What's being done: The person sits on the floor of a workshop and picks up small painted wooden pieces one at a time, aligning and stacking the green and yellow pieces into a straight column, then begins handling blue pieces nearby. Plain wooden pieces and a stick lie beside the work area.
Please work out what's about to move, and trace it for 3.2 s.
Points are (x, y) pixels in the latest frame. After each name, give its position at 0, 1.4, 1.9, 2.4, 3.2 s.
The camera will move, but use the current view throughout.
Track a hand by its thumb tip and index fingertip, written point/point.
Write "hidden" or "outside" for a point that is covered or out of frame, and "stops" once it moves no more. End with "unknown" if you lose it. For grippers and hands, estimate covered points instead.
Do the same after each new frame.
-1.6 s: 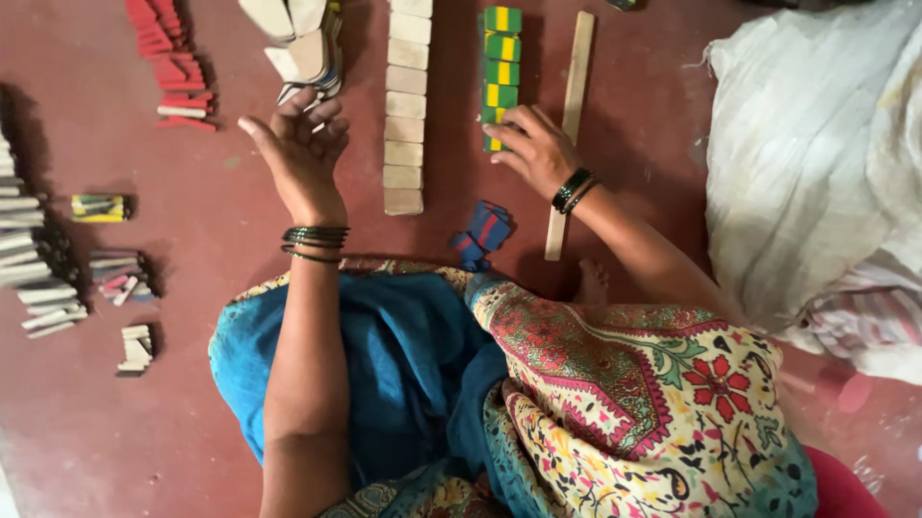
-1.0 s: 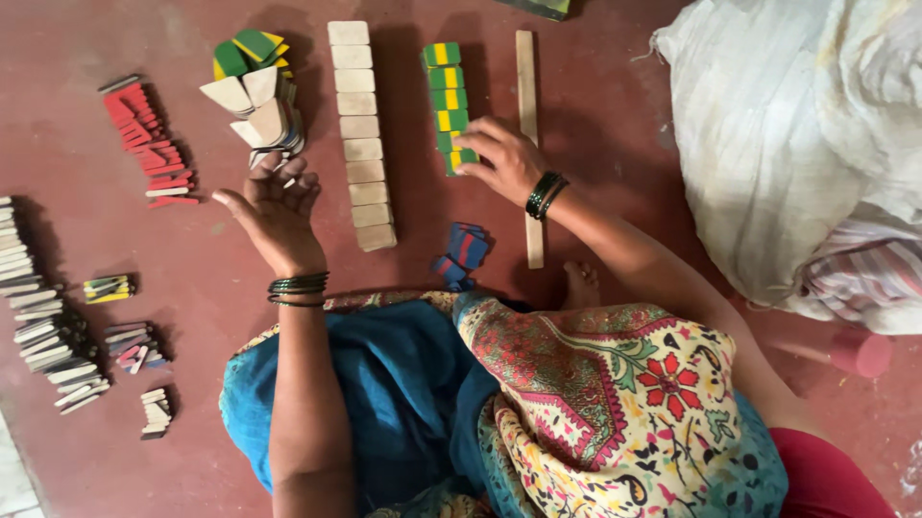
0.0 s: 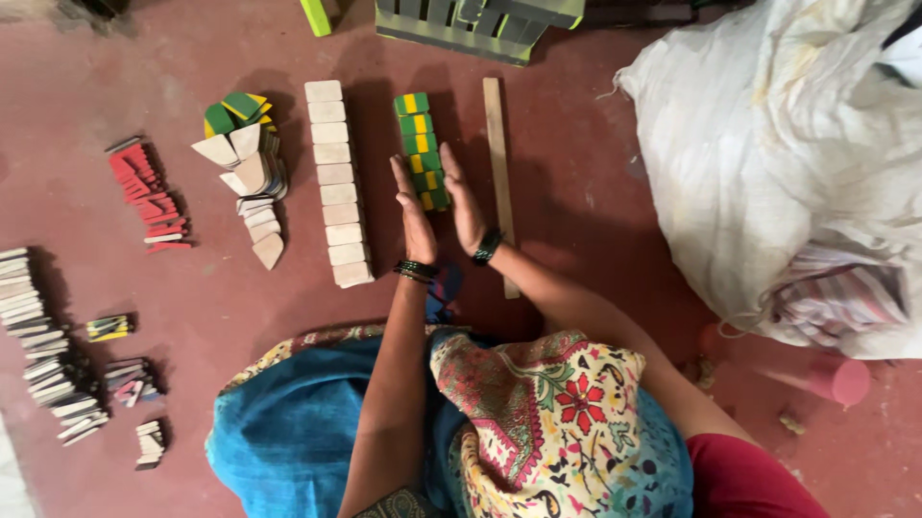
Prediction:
column of green and yellow wooden pieces: (422, 151) (430, 157) (456, 151) (456, 143) (447, 142)
left hand: (398, 192)/(387, 148) (470, 196)/(393, 153) (472, 208)/(426, 164) (481, 208)/(422, 163) (459, 193)/(423, 146)
right hand: (447, 161)/(443, 123) (399, 68)/(398, 82) unknown

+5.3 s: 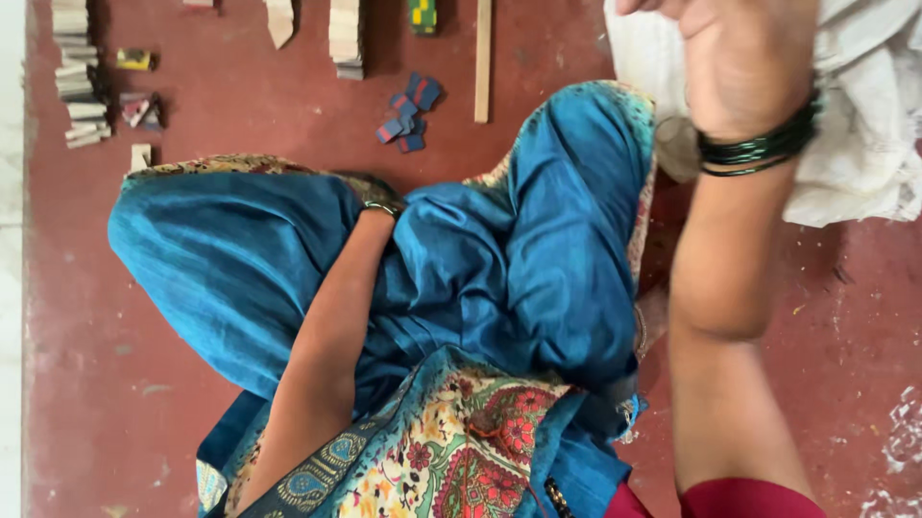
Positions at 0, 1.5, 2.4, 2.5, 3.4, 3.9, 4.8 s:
blue wooden piece with red stripe: hidden (456, 149) (468, 136) (467, 138) (447, 105) stops
left hand: (424, 191)/(410, 181) (429, 208)/(428, 165) (435, 196)/(426, 161) (437, 197)/(429, 164) (441, 198)/(439, 168) (435, 196)/(431, 169) (435, 186)/(441, 164)

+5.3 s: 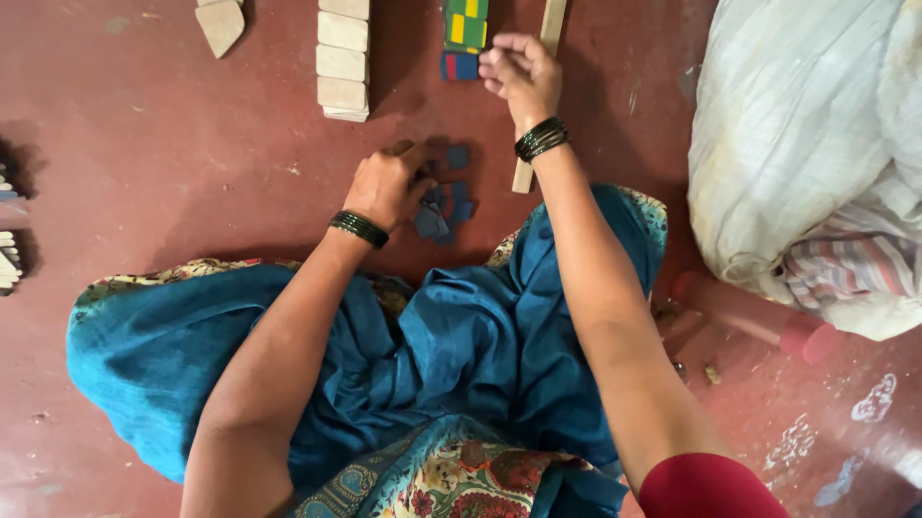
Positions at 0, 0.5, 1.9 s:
left hand: (429, 185)/(432, 157) (426, 181)/(433, 146) (418, 178)/(421, 132)
right hand: (491, 51)/(496, 39) (441, 76)/(487, 48) (458, 85)/(474, 77)

